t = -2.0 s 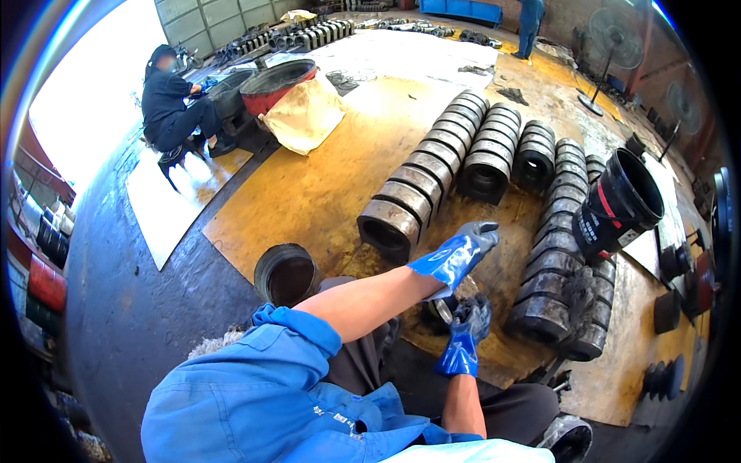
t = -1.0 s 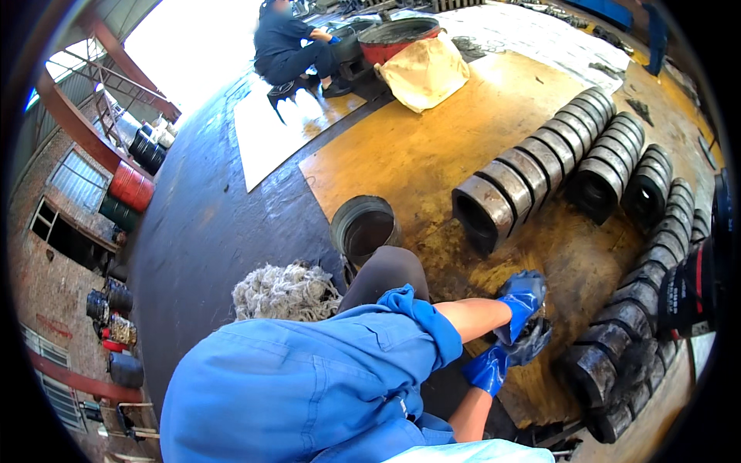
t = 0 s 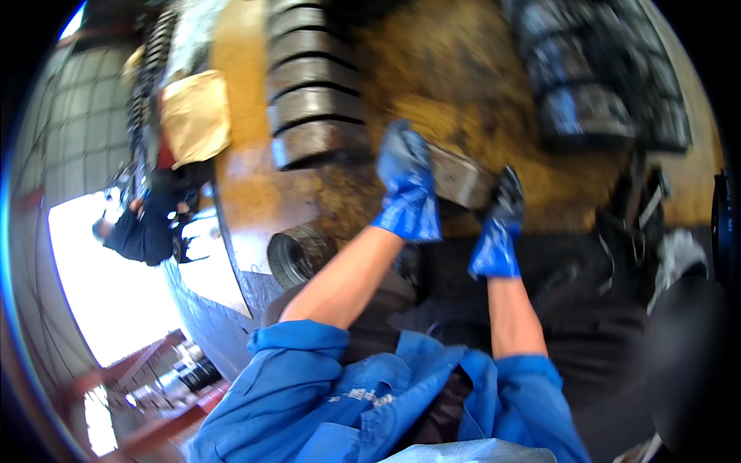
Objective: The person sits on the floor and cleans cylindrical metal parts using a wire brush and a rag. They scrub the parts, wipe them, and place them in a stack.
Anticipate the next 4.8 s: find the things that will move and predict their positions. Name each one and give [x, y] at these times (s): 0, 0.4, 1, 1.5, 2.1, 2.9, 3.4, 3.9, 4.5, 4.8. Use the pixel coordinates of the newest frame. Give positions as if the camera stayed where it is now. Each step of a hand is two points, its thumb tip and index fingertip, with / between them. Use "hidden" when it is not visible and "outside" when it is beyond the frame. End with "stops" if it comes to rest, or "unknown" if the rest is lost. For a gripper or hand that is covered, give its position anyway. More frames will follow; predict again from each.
rusty metal bearing housing: [455, 178] [472, 190] [476, 190] [473, 187] [460, 188] [360, 228] [337, 268] [337, 268] [363, 208] [365, 199]
dark oily rag: hidden hidden hidden hidden hidden [476, 187] [429, 121] [445, 124] [429, 136] [441, 135]
left hand: [414, 136]/[413, 127] [412, 137]/[410, 128] [407, 134]/[412, 130] [411, 137]/[411, 127] [400, 139]/[399, 126] [422, 136]/[417, 124] [384, 103]/[405, 91] [416, 100]/[410, 91] [424, 140]/[422, 130] [433, 140]/[431, 132]
right hand: [505, 188]/[510, 172] [499, 192]/[504, 183] [501, 186]/[505, 179] [510, 184]/[510, 183] [498, 185]/[490, 189] [470, 178]/[476, 170] [427, 104]/[434, 89] [482, 137]/[487, 117] [465, 149]/[478, 131] [474, 146]/[484, 129]

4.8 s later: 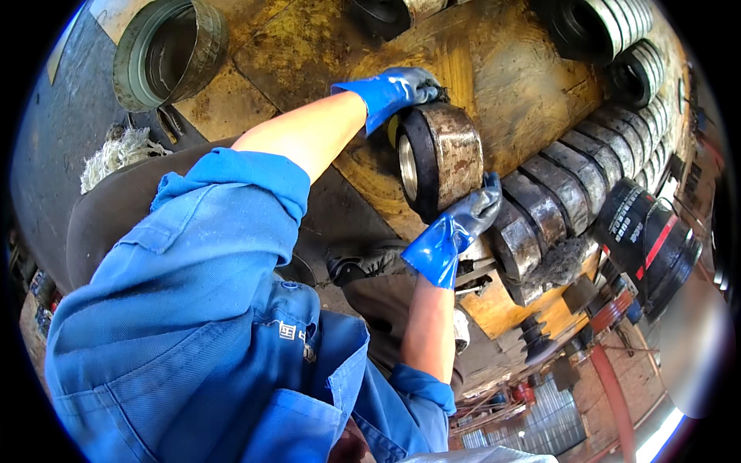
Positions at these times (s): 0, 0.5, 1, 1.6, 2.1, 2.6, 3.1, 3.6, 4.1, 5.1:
rusty metal bearing housing: [442, 159] [436, 151] [438, 152] [447, 165] [476, 198] [478, 242] [501, 242] [473, 258] [444, 239] [440, 225]
dark oily rag: [438, 95] [429, 93] [434, 92] [417, 78] [433, 85] [481, 138] [487, 178] [471, 190] [485, 184] [482, 163]
left hand: [429, 89]/[433, 80] [418, 96]/[438, 92] [427, 93]/[441, 84] [418, 89]/[422, 84] [438, 85]/[441, 79] [469, 168]/[481, 155] [472, 184]/[485, 174] [456, 198]/[475, 185] [479, 194]/[493, 171] [459, 174]/[465, 150]
right hand: [492, 187]/[494, 172] [496, 187]/[493, 170] [498, 192]/[496, 174] [493, 186]/[494, 175] [490, 180]/[491, 170] [487, 173]/[485, 162] [489, 188]/[476, 162] [479, 188]/[471, 167] [493, 188]/[490, 170] [497, 195]/[504, 186]

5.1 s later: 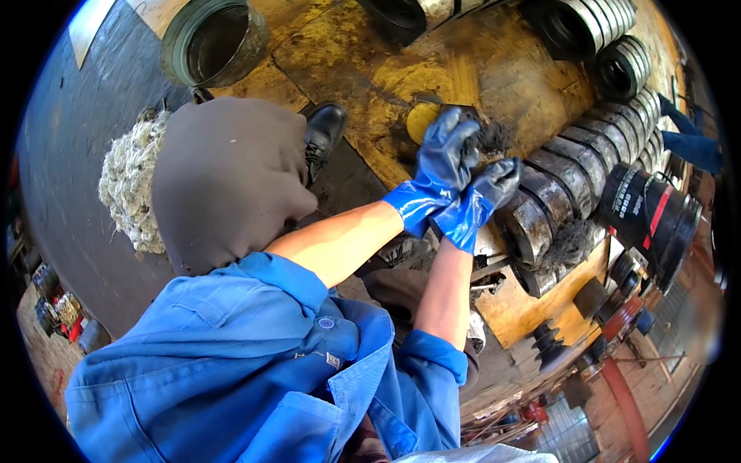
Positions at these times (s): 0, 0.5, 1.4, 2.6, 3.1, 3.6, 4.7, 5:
dark oily rag: [491, 137] [470, 96] [457, 100] [405, 163] [432, 180] [469, 135] [398, 99] [410, 93]
left hand: [472, 148]/[475, 126] [469, 120]/[462, 111] [452, 101]/[449, 95] [404, 169]/[406, 166] [405, 169]/[413, 168] [437, 158]/[455, 147] [384, 125]/[408, 121] [394, 100]/[420, 104]
right hand: [506, 166]/[512, 163] [505, 155]/[511, 156] [505, 160]/[510, 159] [500, 147]/[505, 150] [501, 150]/[501, 146] [500, 150]/[502, 146] [500, 159]/[507, 155] [500, 164]/[504, 160]

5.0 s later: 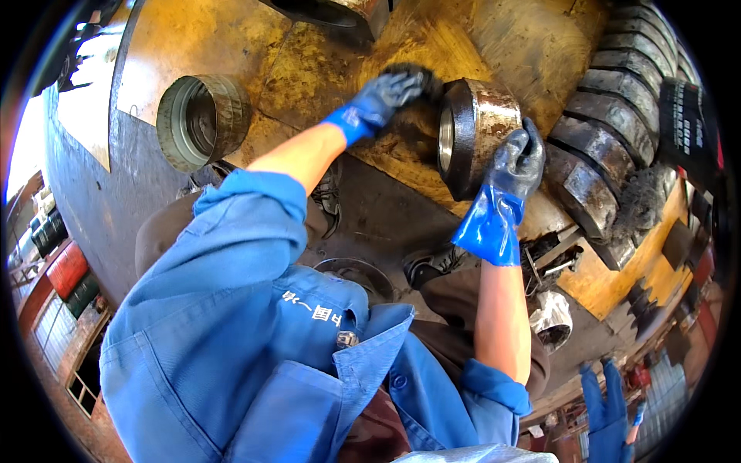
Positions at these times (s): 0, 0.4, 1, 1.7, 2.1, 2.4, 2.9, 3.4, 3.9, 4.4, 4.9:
dark oily rag: [411, 83] [415, 89] [319, 63] [313, 53] [313, 47] [379, 90] [324, 66] [399, 85] [478, 60] [515, 72] [515, 72]
left hand: [398, 98]/[427, 91] [428, 116]/[440, 105] [355, 76]/[355, 63] [342, 67]/[347, 50] [324, 68]/[330, 50] [388, 122]/[390, 103] [325, 85]/[324, 70] [391, 93]/[406, 76] [477, 51]/[484, 46] [510, 100]/[517, 95] [497, 105]/[496, 78]
right hand: [524, 134]/[530, 125] [523, 132]/[529, 122] [519, 127]/[528, 118] [519, 127]/[528, 120] [521, 132]/[530, 124] [517, 122]/[526, 116] [513, 121]/[523, 115] [515, 131]/[526, 123] [512, 127]/[523, 116] [505, 152]/[510, 142] [482, 161]/[473, 141]

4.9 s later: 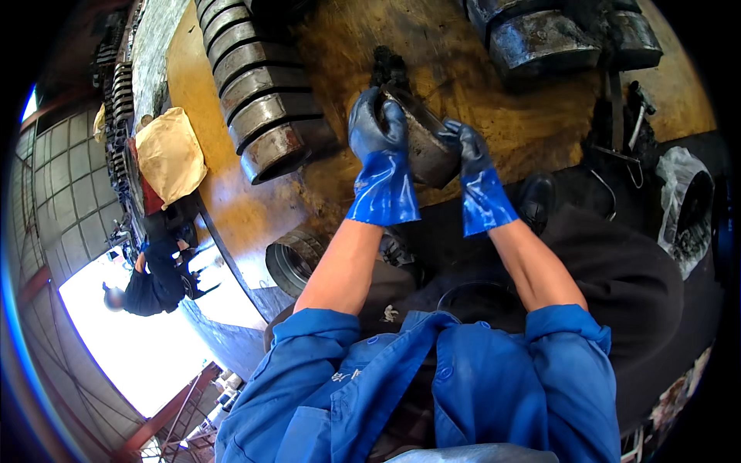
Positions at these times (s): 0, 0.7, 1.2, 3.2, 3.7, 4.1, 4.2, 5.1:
rusty metal bearing housing: [419, 139] [403, 128] [389, 129] [397, 126] [396, 121] [393, 139] [392, 145] [401, 136]
dark oily rag: [389, 67] [383, 67] [381, 63] [403, 72] [412, 13] [442, 87] [450, 134] [460, 136]
left hand: [385, 105]/[369, 92] [380, 109]/[369, 95] [386, 111]/[375, 96] [384, 112]/[371, 96] [390, 108]/[377, 95] [379, 111]/[367, 97] [372, 112]/[361, 99] [417, 125]/[369, 100]
right hand: [458, 133]/[443, 126] [391, 80]/[378, 59] [404, 57]/[397, 52] [407, 75]/[396, 69] outside [491, 96]/[480, 81] [459, 150]/[452, 132] [471, 151]/[463, 139]

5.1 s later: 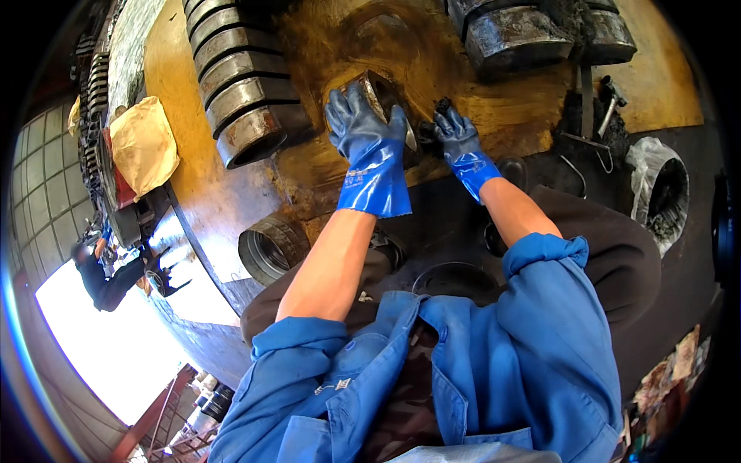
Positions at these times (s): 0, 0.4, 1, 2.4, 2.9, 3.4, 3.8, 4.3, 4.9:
rusty metal bearing housing: [380, 118] [363, 129] [346, 143] [354, 135] [381, 122] [388, 120] [381, 121] [404, 110] [381, 122]
dark oily rag: [435, 123] [430, 122] [403, 121] [418, 146] [480, 125] [462, 136] [437, 148] [527, 108] [472, 133]
left hand: [395, 108]/[351, 84] [343, 138]/[310, 116] [316, 158]/[292, 140] [326, 137]/[298, 126] [379, 111]/[343, 97] [382, 101]/[352, 88] [372, 103]/[345, 87] [405, 94]/[377, 76] [370, 103]/[344, 88]
right hand: [445, 138]/[437, 127] [436, 115]/[425, 104] [408, 126]/[394, 123] [426, 162]/[414, 156] [505, 116]/[507, 99] [488, 125]/[481, 113] [442, 152]/[445, 141] [550, 103]/[550, 103] [479, 134]/[479, 125]

